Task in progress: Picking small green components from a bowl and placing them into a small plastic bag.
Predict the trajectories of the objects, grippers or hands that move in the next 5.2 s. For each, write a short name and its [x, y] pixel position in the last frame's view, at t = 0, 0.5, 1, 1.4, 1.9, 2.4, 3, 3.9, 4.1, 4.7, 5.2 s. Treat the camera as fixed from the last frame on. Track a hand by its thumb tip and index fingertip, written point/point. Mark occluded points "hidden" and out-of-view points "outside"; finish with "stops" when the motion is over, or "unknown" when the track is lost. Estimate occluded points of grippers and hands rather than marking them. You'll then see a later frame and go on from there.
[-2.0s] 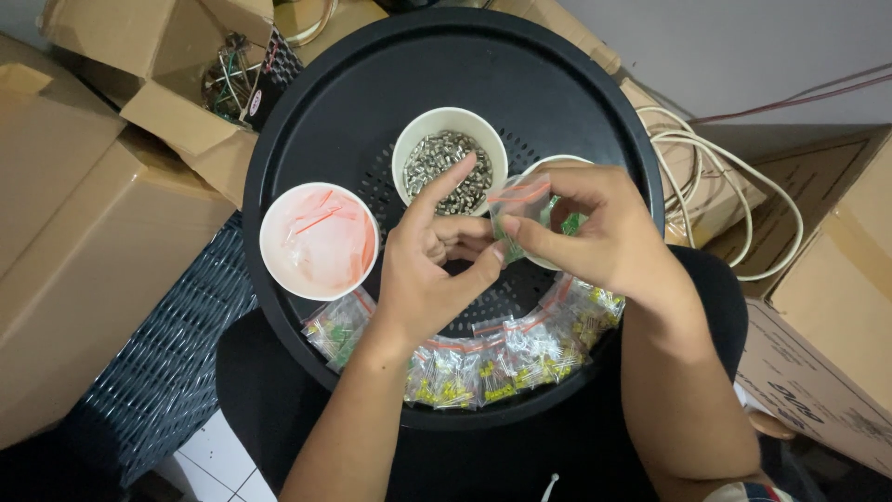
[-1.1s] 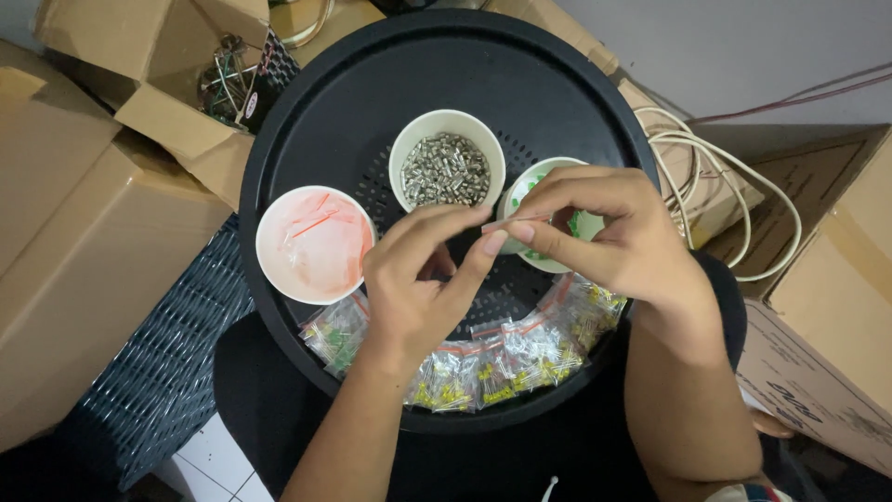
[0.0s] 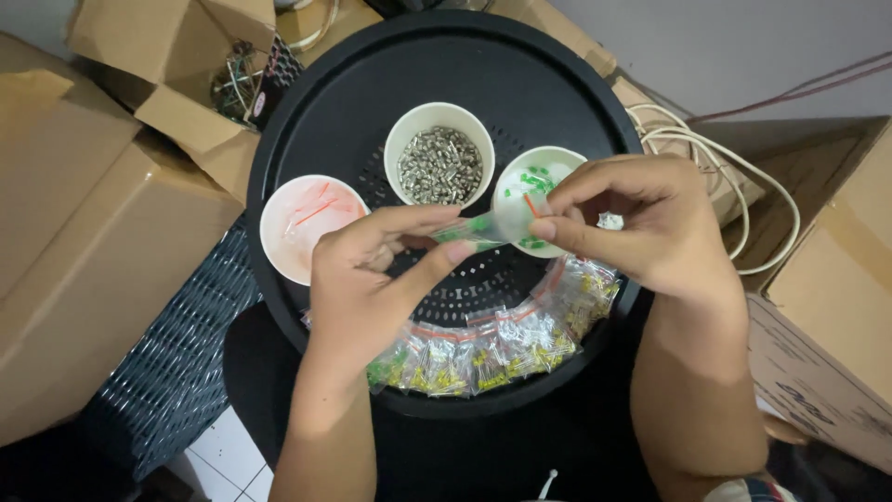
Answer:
small zip bag filled with green components: [485, 227] [398, 353] [375, 359] [371, 357] [356, 356] [362, 349] [321, 368] [315, 347] stops
small clear zip bag: hidden hidden hidden hidden hidden hidden hidden [314, 229] [305, 235] [286, 279] [361, 236]
left hand: [464, 248]/[454, 211] [379, 368]/[350, 322] [394, 402]/[380, 386] [391, 393]/[379, 376] [388, 371]/[367, 362] [378, 352]/[370, 343] [292, 365]/[300, 339] [298, 254]/[283, 229] [300, 258]/[281, 225] [255, 294]/[281, 269] [356, 240]/[338, 201]
right hand: [536, 230]/[537, 215] [428, 351]/[431, 345] [404, 367]/[419, 361] [393, 354]/[408, 353] [377, 343]/[384, 332] [378, 333]/[370, 327] [350, 330]/[347, 320] [336, 219]/[328, 209] [316, 242]/[320, 229] [312, 273]/[312, 262] [389, 244]/[388, 230]

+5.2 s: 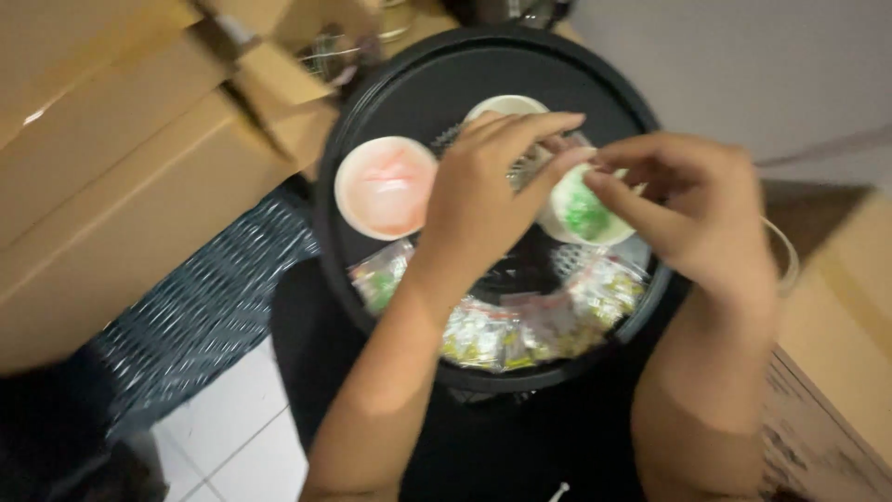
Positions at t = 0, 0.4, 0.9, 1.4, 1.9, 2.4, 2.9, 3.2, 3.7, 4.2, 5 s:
small clear zip bag: [574, 160] [575, 192] [637, 172] [636, 170] [638, 175] [630, 191] [636, 196] [644, 195] [637, 202] [655, 198] [669, 189]
left hand: [585, 158]/[582, 119] [620, 233]/[591, 138] [656, 189]/[667, 132] [656, 182]/[668, 121] [654, 192]/[665, 138] [678, 201]/[677, 143] [678, 212]/[681, 149] [669, 206]/[663, 159] [672, 212]/[671, 172] [666, 212]/[673, 179] [671, 177]/[677, 162]
right hand: [588, 179]/[591, 166] [596, 186]/[589, 181] [665, 180]/[659, 180] [654, 172]/[652, 169] [647, 189]/[654, 183] [647, 190]/[653, 171] [659, 197]/[661, 180] [654, 190]/[655, 176] [637, 195]/[653, 178] [657, 193]/[671, 181] [668, 202]/[679, 167]

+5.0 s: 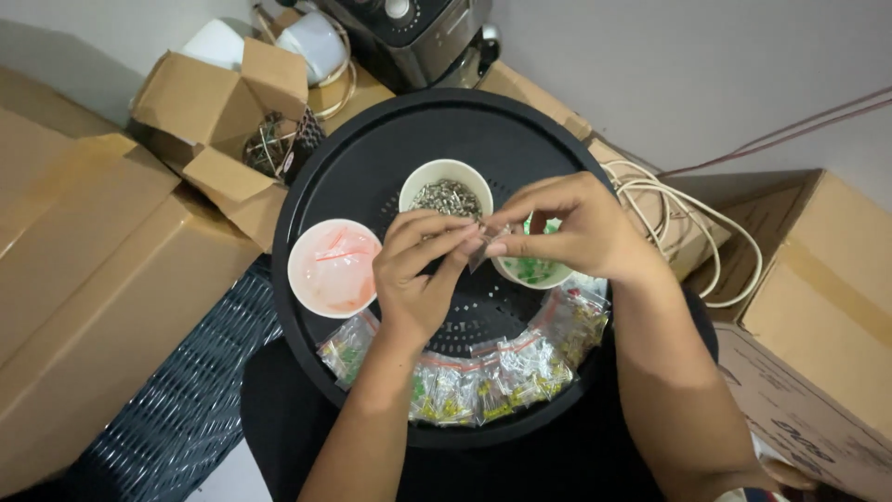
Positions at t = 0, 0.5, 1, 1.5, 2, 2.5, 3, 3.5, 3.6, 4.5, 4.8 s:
left hand: [479, 234]/[477, 221] [506, 258]/[476, 212] stops
right hand: [487, 254]/[483, 223] [490, 236]/[485, 224] [494, 258]/[493, 240] [515, 220]/[511, 208] [517, 240]/[517, 240] [504, 249]/[506, 243] [510, 231]/[513, 219] [502, 241]/[499, 233] [501, 240]/[500, 232] [527, 248]/[526, 244] [519, 256]/[515, 243]

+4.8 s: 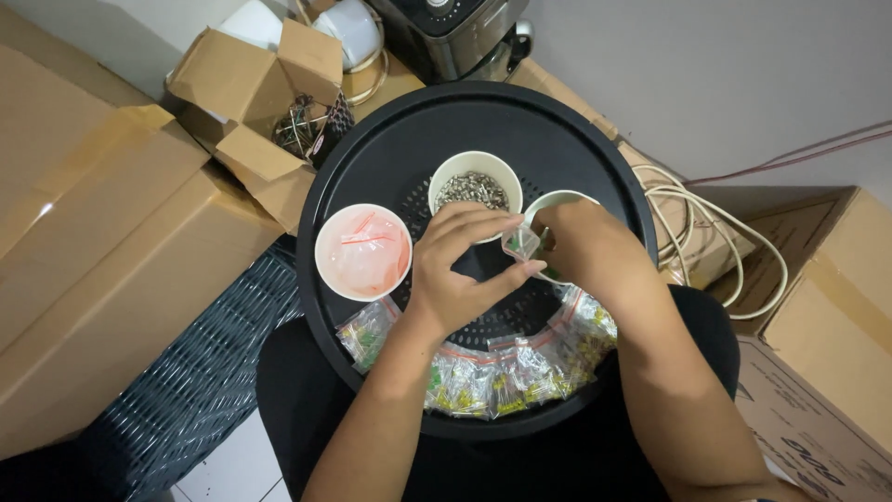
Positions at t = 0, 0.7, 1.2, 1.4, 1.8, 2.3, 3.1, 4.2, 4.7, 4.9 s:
right hand: [544, 254]/[540, 241] [548, 258]/[537, 246] [544, 260]/[537, 248] [548, 254]/[539, 242] [561, 244]/[548, 230] [545, 235]/[538, 220] [543, 242]/[535, 222] [549, 262]/[540, 245] stops

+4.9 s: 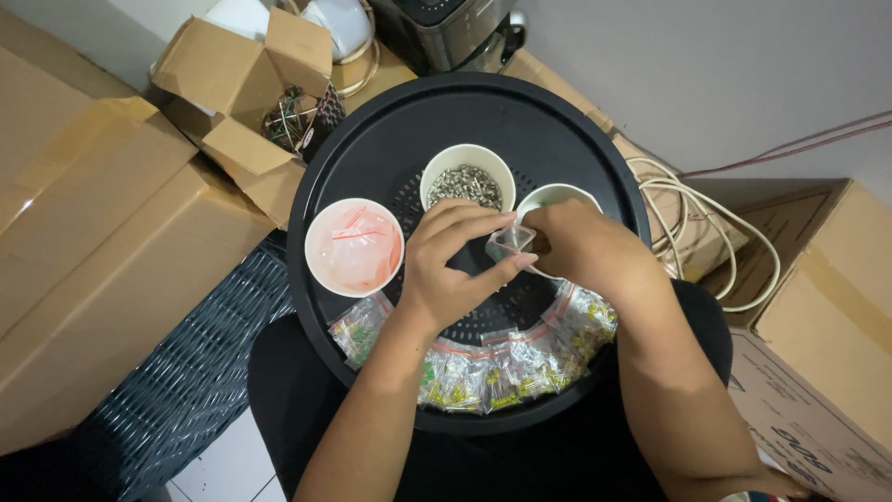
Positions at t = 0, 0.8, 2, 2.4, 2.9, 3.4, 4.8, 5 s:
pinch of small green components: hidden hidden [561, 199] [542, 215] [547, 211] [552, 207] [537, 220] [536, 220]
right hand: [541, 257]/[530, 244] [538, 257]/[530, 246] [559, 218]/[558, 189] [558, 230]/[543, 215] [556, 257]/[530, 231] [564, 214]/[553, 205] [551, 225]/[538, 218] [547, 226]/[537, 221]

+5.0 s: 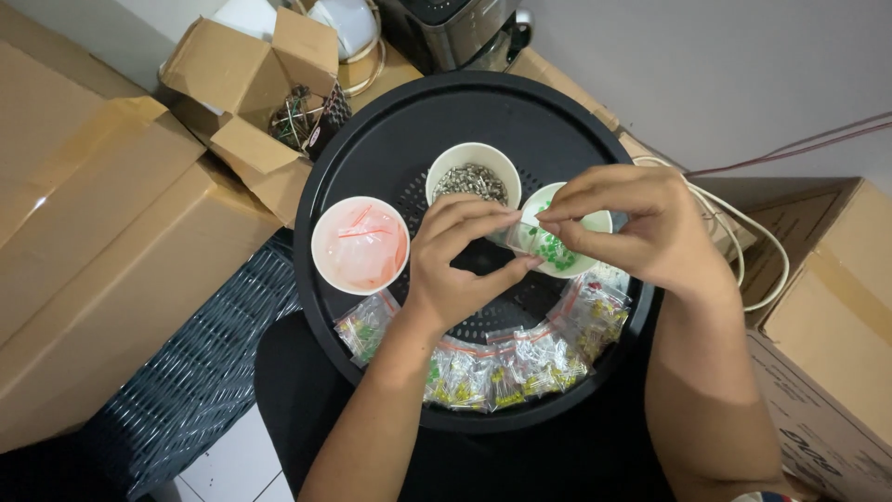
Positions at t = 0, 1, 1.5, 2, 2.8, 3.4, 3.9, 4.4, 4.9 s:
left hand: [537, 252]/[518, 211] [527, 244]/[511, 202] [527, 247]/[509, 205] [533, 250]/[523, 215] [532, 253]/[508, 199] [536, 252]/[513, 210] [535, 252]/[513, 213] [532, 254]/[502, 196] [529, 250]/[499, 191]
right hand: [552, 225]/[541, 220] [542, 237]/[538, 231] [536, 242]/[531, 234] [539, 246]/[535, 235] [544, 223]/[547, 207] [533, 233]/[534, 220] [541, 212]/[542, 203] [537, 241]/[533, 238] [539, 244]/[534, 238]

